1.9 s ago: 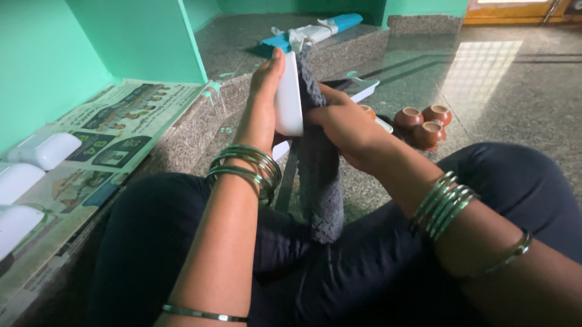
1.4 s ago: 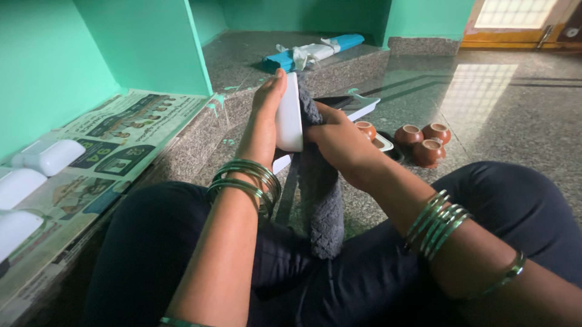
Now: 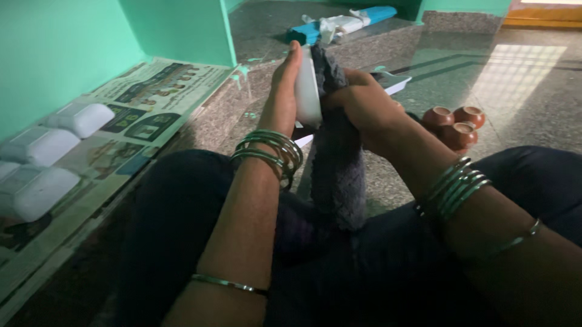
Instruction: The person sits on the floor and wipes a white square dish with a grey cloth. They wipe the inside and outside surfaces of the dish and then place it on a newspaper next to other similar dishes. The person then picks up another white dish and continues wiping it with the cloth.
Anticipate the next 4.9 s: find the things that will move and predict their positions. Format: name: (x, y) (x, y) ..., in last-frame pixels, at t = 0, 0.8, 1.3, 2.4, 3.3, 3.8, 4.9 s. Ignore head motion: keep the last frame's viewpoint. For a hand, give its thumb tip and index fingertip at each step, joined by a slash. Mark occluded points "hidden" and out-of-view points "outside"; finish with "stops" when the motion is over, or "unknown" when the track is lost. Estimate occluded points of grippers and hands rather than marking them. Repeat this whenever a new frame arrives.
white square dish: (307, 86) (209, 57) (195, 65) (343, 78) (332, 88) (311, 86) (309, 90)
grey cloth: (336, 144) (250, 107) (232, 110) (377, 140) (359, 141) (368, 118) (370, 115)
left hand: (288, 50)/(294, 58) (163, 10)/(201, 27) (147, 34)/(171, 49) (322, 26)/(352, 62) (312, 46)/(344, 70) (279, 50)/(324, 62) (278, 56)/(322, 64)
right hand: (325, 101)/(314, 89) (217, 67)/(193, 53) (204, 76)/(187, 71) (368, 93)/(352, 64) (357, 88)/(347, 73) (376, 107)/(358, 98) (367, 79)/(361, 59)

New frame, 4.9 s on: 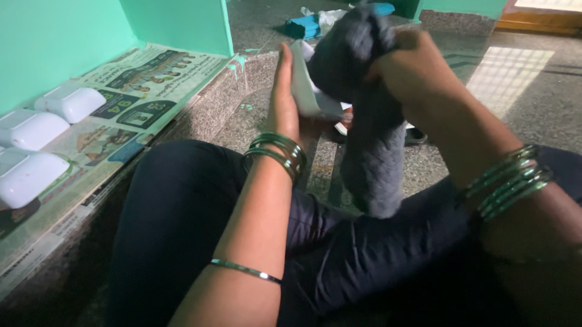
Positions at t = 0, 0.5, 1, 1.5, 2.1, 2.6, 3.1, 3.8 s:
white square dish: (308, 82) (316, 89) (318, 81) (325, 8) (304, 39) (296, 57) (301, 60) (296, 58)
grey cloth: (368, 109) (341, 135) (345, 131) (346, 75) (333, 90) (320, 97) (350, 85) (355, 98)
left hand: (279, 46)/(323, 56) (289, 56)/(330, 61) (290, 45)/(308, 48) outside (287, 1)/(320, 16) (275, 26)/(303, 31) (281, 29)/(308, 39) (273, 23)/(307, 37)
right hand: (367, 73)/(361, 53) (332, 94)/(326, 77) (342, 92)/(325, 75) (345, 26)/(328, 8) (324, 19)/(329, 7) (313, 65)/(302, 51) (361, 34)/(358, 18) (351, 59)/(345, 52)

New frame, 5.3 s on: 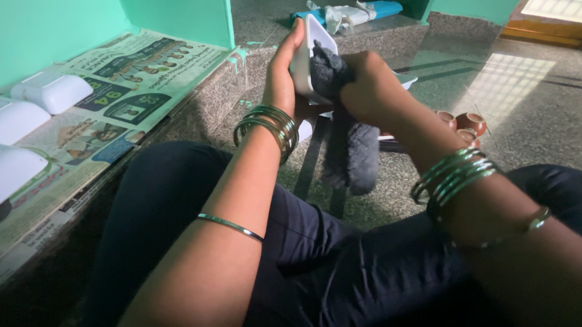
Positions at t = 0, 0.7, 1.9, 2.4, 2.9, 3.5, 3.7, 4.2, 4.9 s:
white square dish: (311, 58) (316, 64) (316, 53) (325, 56) (307, 48) (311, 61) (319, 63) (341, 65) (325, 64)
grey cloth: (347, 123) (341, 121) (343, 102) (344, 99) (339, 106) (336, 108) (346, 108) (356, 110) (339, 107)
left hand: (297, 27)/(322, 43) (307, 28)/(328, 37) (301, 30)/(309, 11) (318, 29)/(327, 12) (290, 24)/(314, 13) (303, 29)/(329, 30) (311, 31)/(323, 19) (338, 44)/(334, 28) (316, 35)/(332, 26)
right hand: (348, 88)/(334, 75) (327, 95)/(337, 64) (379, 50)/(368, 61) (348, 47)/(339, 44) (348, 91)/(344, 79) (334, 84)/(327, 88) (351, 54)/(336, 60) (379, 55)/(371, 58) (340, 32)/(314, 47)

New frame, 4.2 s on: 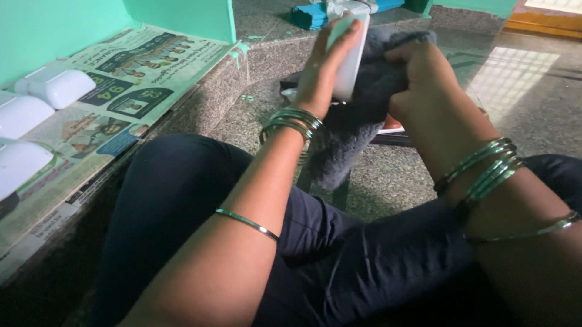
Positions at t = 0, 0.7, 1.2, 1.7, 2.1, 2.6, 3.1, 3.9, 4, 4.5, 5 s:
white square dish: (349, 57) (333, 57) (323, 52) (316, 48) (323, 60) (317, 58) (315, 54) (329, 58) (332, 56) (342, 59) (317, 63)
grey cloth: (364, 104) (347, 100) (342, 100) (329, 109) (337, 116) (335, 115) (330, 123) (357, 99) (356, 99) (360, 108) (335, 116)
left hand: (348, 35)/(343, 20) (325, 27)/(340, 18) (314, 19)/(341, 16) (306, 19)/(317, 17) (322, 21)/(345, 23) (314, 23)/(341, 26) (307, 28)/(318, 23) (325, 27)/(337, 22) (328, 31)/(339, 27) (340, 30)/(345, 25) (309, 31)/(330, 31)
right hand: (388, 47)/(380, 51) (350, 23)/(323, 39) (328, 80)/(322, 85) (329, 103)/(324, 87) (335, 96)/(333, 89) (321, 99)/(318, 100) (323, 113)/(319, 94) (366, 45)/(343, 50) (373, 45)/(354, 48) (381, 43)/(364, 45) (336, 105)/(327, 96)

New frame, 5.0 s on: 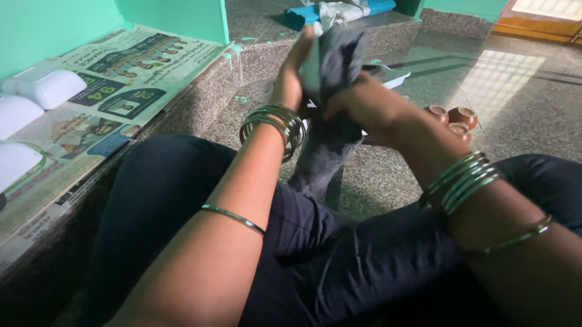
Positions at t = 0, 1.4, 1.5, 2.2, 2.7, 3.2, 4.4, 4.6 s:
white square dish: (312, 65) (308, 50) (309, 55) (319, 59) (318, 63) (329, 70) (322, 68) (321, 67)
grey cloth: (330, 118) (321, 113) (323, 114) (345, 107) (341, 107) (342, 118) (349, 133) (345, 130)
left hand: (303, 34)/(323, 34) (300, 21)/(316, 24) (305, 16)/(318, 15) (318, 24)/(332, 24) (316, 28)/(326, 26) (332, 41)/(336, 34) (322, 35)/(326, 36) (320, 35)/(325, 37)
right hand: (331, 107)/(322, 99) (313, 78)/(340, 87) (330, 52)/(316, 60) (391, 17)/(347, 35) (392, 17)/(337, 31) (389, 31)/(341, 48) (341, 120)/(346, 98) (343, 111)/(344, 93)

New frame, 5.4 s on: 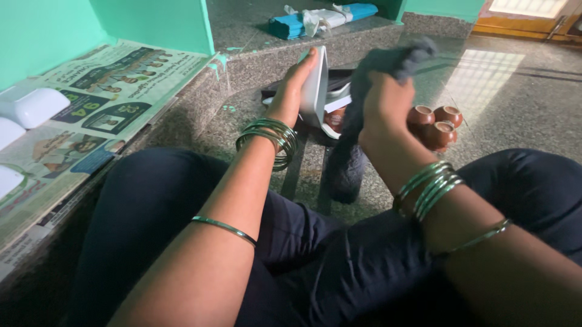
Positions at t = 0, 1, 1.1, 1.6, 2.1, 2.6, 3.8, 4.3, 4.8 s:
white square dish: (315, 87) (296, 81) (298, 82) (300, 90) (290, 79) (297, 81) (340, 57) (338, 58) (303, 69)
grey cloth: (359, 114) (325, 115) (325, 115) (333, 146) (320, 125) (318, 149) (344, 125) (337, 136) (338, 131)
left hand: (310, 53)/(326, 57) (287, 57)/(296, 54) (289, 56)/(296, 51) (294, 64)/(302, 60) (282, 49)/(307, 52) (289, 53)/(307, 59) (291, 63)/(308, 67) (294, 63)/(309, 68) (286, 41)/(319, 68)
right hand: (372, 69)/(375, 56) (323, 77)/(312, 82) (324, 83)/(310, 86) (324, 126)/(320, 123) (307, 108)/(306, 83) (302, 126)/(304, 105) (383, 56)/(363, 56) (387, 53)/(351, 62) (303, 110)/(313, 96)

